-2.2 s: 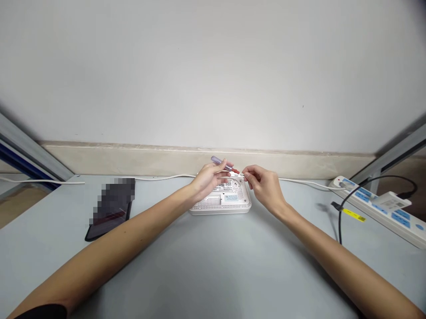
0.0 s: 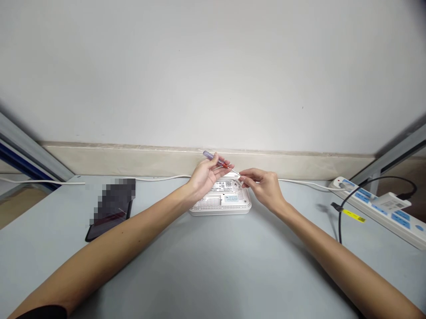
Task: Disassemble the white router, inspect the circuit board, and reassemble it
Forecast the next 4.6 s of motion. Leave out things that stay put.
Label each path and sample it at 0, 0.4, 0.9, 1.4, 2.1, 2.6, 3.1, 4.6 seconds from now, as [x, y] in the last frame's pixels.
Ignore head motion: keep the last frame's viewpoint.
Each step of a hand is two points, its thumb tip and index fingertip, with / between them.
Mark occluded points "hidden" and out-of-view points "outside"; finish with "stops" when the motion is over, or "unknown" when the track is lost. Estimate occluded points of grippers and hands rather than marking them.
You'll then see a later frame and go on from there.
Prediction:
purple-handled screwdriver: [220, 161] [220, 162] [221, 160] [231, 161] [242, 163] [246, 166] [242, 168] [246, 166]
left hand: [219, 154]/[223, 161] [220, 154]/[222, 161] [223, 154]/[226, 160] [240, 158]/[238, 163] [250, 169]/[251, 163] [229, 186]/[230, 178] [220, 190]/[223, 183] [225, 207]/[227, 185]
right hand: [242, 178]/[239, 177] [240, 176]/[237, 175] [252, 166]/[245, 167] [253, 165]/[247, 166] [270, 155]/[263, 155] [250, 155]/[245, 148] [246, 170]/[237, 170] [241, 166]/[238, 164]

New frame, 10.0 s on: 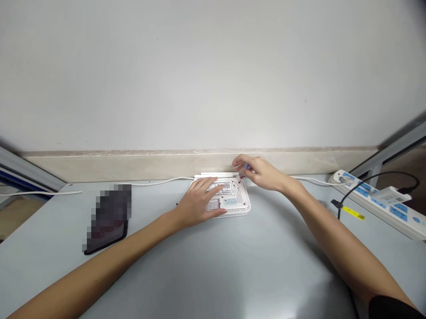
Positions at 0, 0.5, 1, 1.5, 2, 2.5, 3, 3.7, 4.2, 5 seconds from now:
right hand: [242, 169]/[234, 167] [240, 169]/[235, 166] [241, 170]/[239, 168] [240, 170]/[247, 171] [242, 169]/[244, 170] [241, 167]/[242, 170] [241, 171]/[239, 169] [241, 173]/[234, 168] [241, 175]/[236, 172] [244, 174]/[241, 175]

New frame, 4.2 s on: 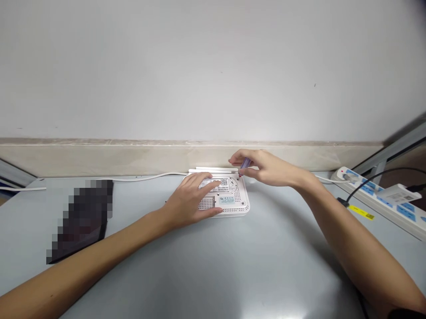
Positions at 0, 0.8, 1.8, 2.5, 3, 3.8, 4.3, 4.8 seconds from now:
right hand: [240, 170]/[235, 166] [243, 169]/[240, 170] [238, 168]/[239, 168] [242, 167]/[242, 169] [238, 166]/[241, 166] [242, 166]/[242, 168] [239, 168]/[245, 178] [241, 173]/[243, 180]

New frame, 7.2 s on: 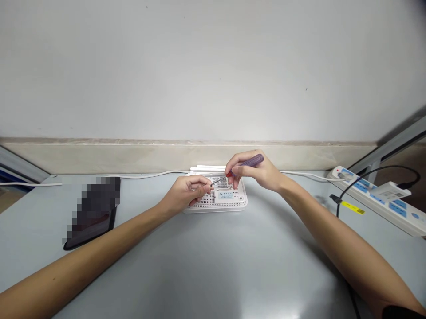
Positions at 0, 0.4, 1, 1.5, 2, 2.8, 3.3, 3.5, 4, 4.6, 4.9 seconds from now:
purple-handled screwdriver: [242, 165] [241, 167] [248, 170] [257, 174] [254, 175] [251, 177] [249, 180] [250, 180] [249, 181] stops
small dark screw: [212, 184] [212, 185] [224, 194] [241, 198] stops
left hand: [213, 186]/[210, 191] [212, 186]/[211, 190] [211, 184]/[218, 181] [214, 190]/[217, 190] [213, 190]/[217, 192] stops
right hand: [233, 172]/[228, 176] [232, 174]/[227, 178] [242, 180]/[236, 185] [256, 186]/[250, 191] [250, 188]/[248, 194] [248, 187]/[245, 188] [254, 187]/[247, 191] [251, 186]/[248, 190] [250, 185]/[246, 186] [247, 186]/[244, 189] [251, 189]/[241, 188]

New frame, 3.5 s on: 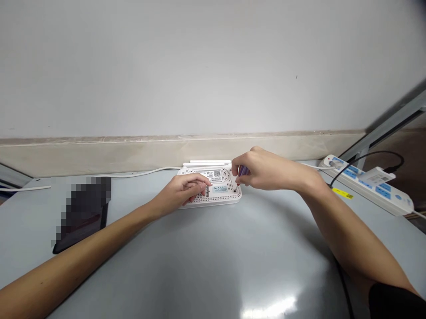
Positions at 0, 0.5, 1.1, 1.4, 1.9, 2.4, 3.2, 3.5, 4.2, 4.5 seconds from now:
right hand: [243, 178]/[240, 182] [242, 177]/[238, 178] [239, 177]/[236, 181] [243, 181]/[233, 179] [239, 181]/[234, 184] [244, 182]/[235, 184] [237, 179]/[235, 179] [240, 179]/[233, 179] [234, 179]/[235, 180] [236, 182]/[231, 185]

